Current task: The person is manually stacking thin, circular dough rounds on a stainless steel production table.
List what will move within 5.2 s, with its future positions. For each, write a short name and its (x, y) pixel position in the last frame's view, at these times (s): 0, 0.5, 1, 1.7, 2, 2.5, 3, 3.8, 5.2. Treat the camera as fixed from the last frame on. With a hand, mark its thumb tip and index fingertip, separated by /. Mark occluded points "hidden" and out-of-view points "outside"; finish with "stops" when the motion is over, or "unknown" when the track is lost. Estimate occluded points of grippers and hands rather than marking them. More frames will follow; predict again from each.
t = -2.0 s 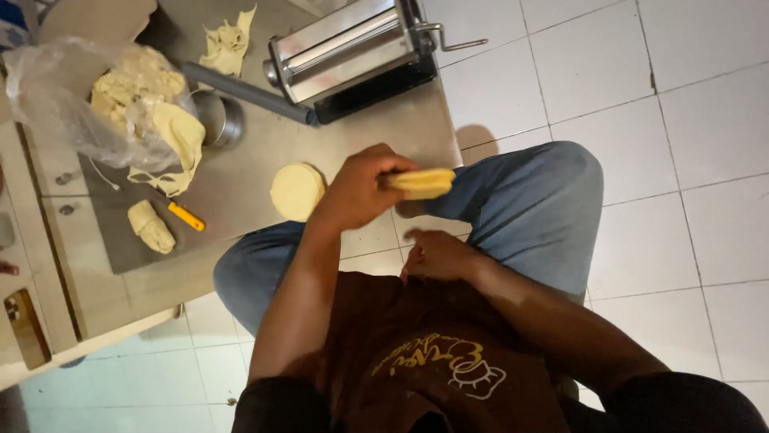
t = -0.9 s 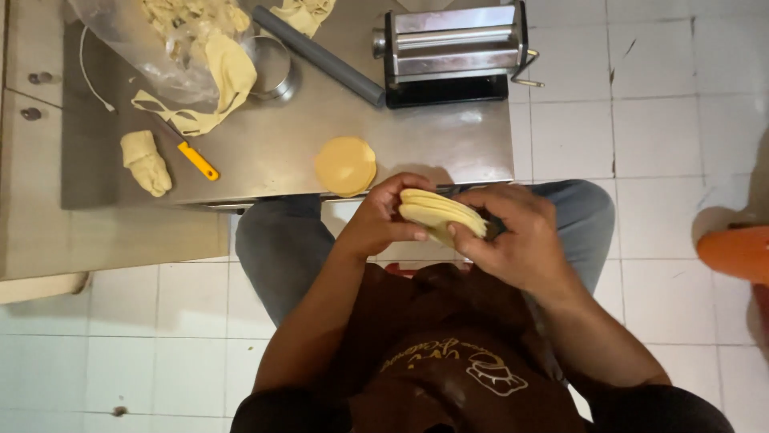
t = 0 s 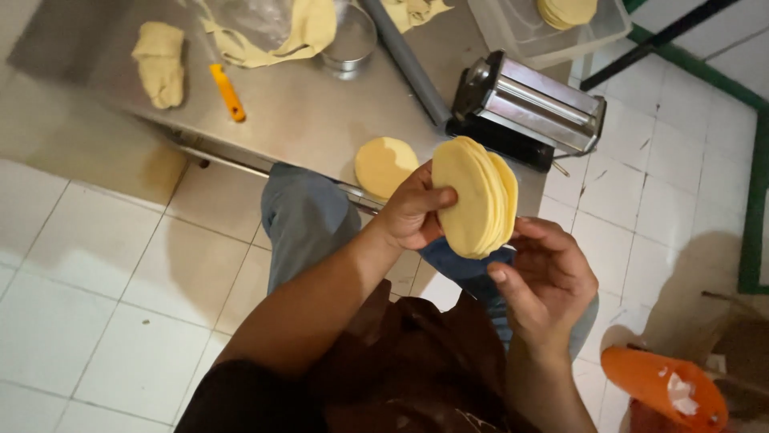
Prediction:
stack of dough rounds: (473, 197) (486, 204) (477, 207) (475, 211) (477, 211) (473, 210) (475, 211) stops
left hand: (458, 194)/(469, 166) (468, 202)/(485, 179) (449, 207)/(467, 185) (444, 212)/(459, 194) (447, 211)/(462, 196) (444, 206)/(458, 195) (445, 209)/(459, 195) (451, 214)/(464, 196) (483, 217)/(475, 186)
right hand: (493, 269)/(525, 227) (529, 237)/(549, 211) (526, 239)/(532, 232) (515, 241)/(532, 235) (510, 243)/(532, 237) (509, 240)/(531, 236) (507, 241)/(529, 237) (503, 250)/(530, 239) (487, 221)/(495, 205)

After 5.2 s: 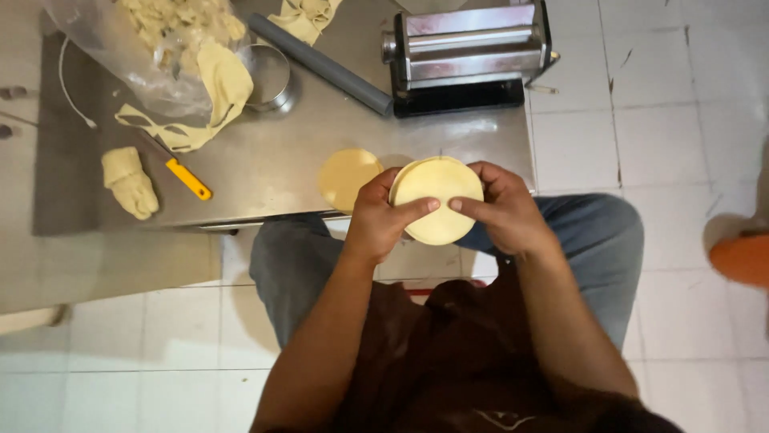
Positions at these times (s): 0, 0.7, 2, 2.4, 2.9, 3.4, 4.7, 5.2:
stack of dough rounds: (436, 200) (408, 198) (399, 207) (398, 206) (397, 207) (398, 206) (397, 206) (404, 207)
left hand: (438, 203)/(421, 173) (349, 160)/(407, 143) (358, 160)/(421, 151) (355, 161)/(418, 154) (356, 162)/(418, 153) (354, 166)/(414, 156) (353, 168)/(411, 158) (369, 169)/(416, 164)
right hand: (447, 203)/(452, 182) (392, 263)/(403, 211) (404, 235)/(404, 230) (399, 243)/(402, 228) (404, 236)/(403, 233) (406, 235)/(406, 230) (400, 235)/(407, 229) (403, 228)/(408, 223)

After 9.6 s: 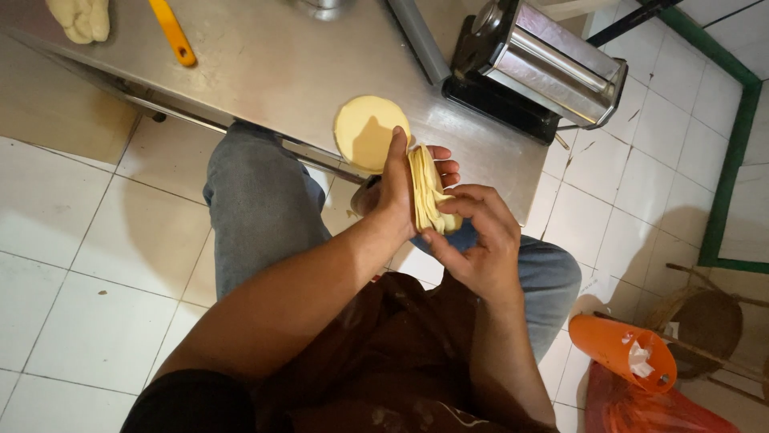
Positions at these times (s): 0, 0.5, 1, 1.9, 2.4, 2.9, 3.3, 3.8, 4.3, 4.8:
stack of dough rounds: (429, 190) (428, 189) (428, 189) (497, 160) stops
stack of dough rounds: (369, 132) (369, 132) (369, 132) (369, 132) (367, 133) (381, 94) (412, 146) (480, 204) (486, 213) (480, 216)
left hand: (394, 129)/(445, 152) (393, 129)/(443, 152) (394, 128)/(443, 152) (473, 131)/(452, 110) (273, 47)/(297, 56) (274, 70)/(291, 78) (347, 98)/(431, 113) (467, 151)/(513, 178) (485, 157)/(518, 189) (487, 168)/(511, 197)
right hand: (425, 224)/(443, 206) (429, 222)/(443, 208) (424, 224)/(441, 205) (534, 174)/(539, 167) (381, 178)/(372, 146) (399, 104)/(394, 85) (397, 216)/(421, 167) (533, 198)/(549, 176) (528, 205)/(536, 201) (524, 208)/(533, 200)

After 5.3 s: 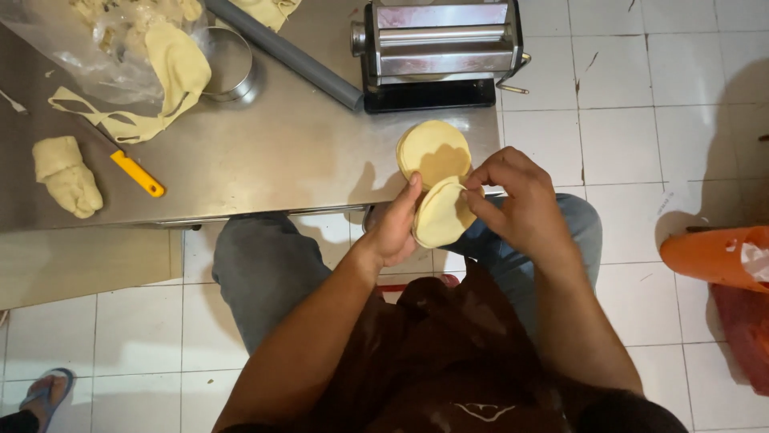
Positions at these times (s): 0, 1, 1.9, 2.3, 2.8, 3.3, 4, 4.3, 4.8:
stack of dough rounds: (445, 212) (443, 208) (436, 199) (433, 198) (382, 170) (366, 156) (325, 149) (337, 151) (419, 176)
single thin dough round: hidden hidden (432, 196) (425, 205) (537, 261) (525, 238) (411, 155) (393, 153) (393, 153)
left hand: (414, 164)/(462, 176) (404, 162)/(458, 174) (389, 155)/(454, 169) (409, 163)/(450, 170) (351, 144)/(384, 136) (324, 136)/(361, 116) (267, 140)/(302, 113) (281, 140)/(318, 114) (384, 153)/(428, 141)
right hand: (465, 191)/(471, 186) (450, 191)/(453, 193) (450, 203)/(430, 198) (448, 211)/(436, 212) (562, 231)/(556, 241) (556, 226)/(543, 216) (458, 141)/(448, 114) (525, 107)/(523, 82) (402, 189)/(414, 176)

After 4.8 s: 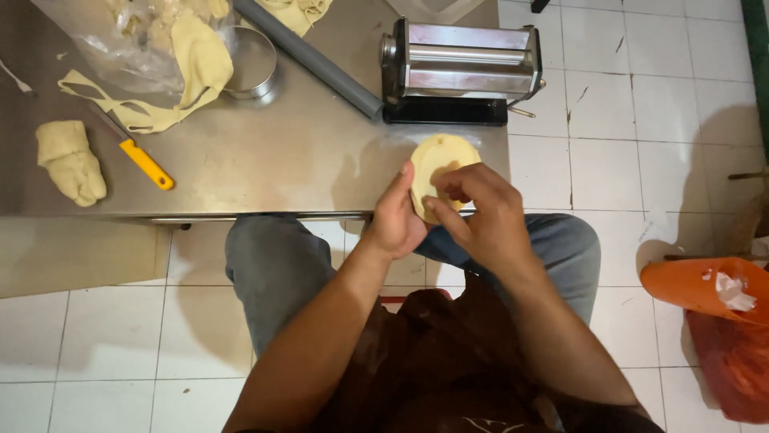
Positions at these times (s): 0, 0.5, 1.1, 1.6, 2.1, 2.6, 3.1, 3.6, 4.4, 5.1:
stack of dough rounds: (440, 186) (437, 187) (440, 208) (442, 197) (381, 156) (350, 144) (362, 145) (343, 144) (363, 144) (363, 147)
single thin dough round: hidden hidden (443, 206) (448, 195) (530, 219) (462, 153) (451, 160) (446, 167) (441, 167) (439, 168)
left hand: (406, 162)/(447, 153) (420, 163)/(454, 157) (428, 173)/(460, 178) (411, 163)/(451, 165) (342, 135)/(379, 126) (298, 132)/(332, 113) (312, 130)/(346, 112) (290, 134)/(324, 113) (310, 131)/(348, 112) (309, 132)/(347, 115)
right hand: (426, 197)/(438, 186) (449, 179)/(447, 174) (459, 179)/(460, 182) (464, 211)/(462, 208) (534, 199)/(523, 198) (492, 146)/(488, 132) (472, 156)/(472, 133) (498, 159)/(508, 143) (462, 151)/(461, 141) (451, 160)/(455, 148)

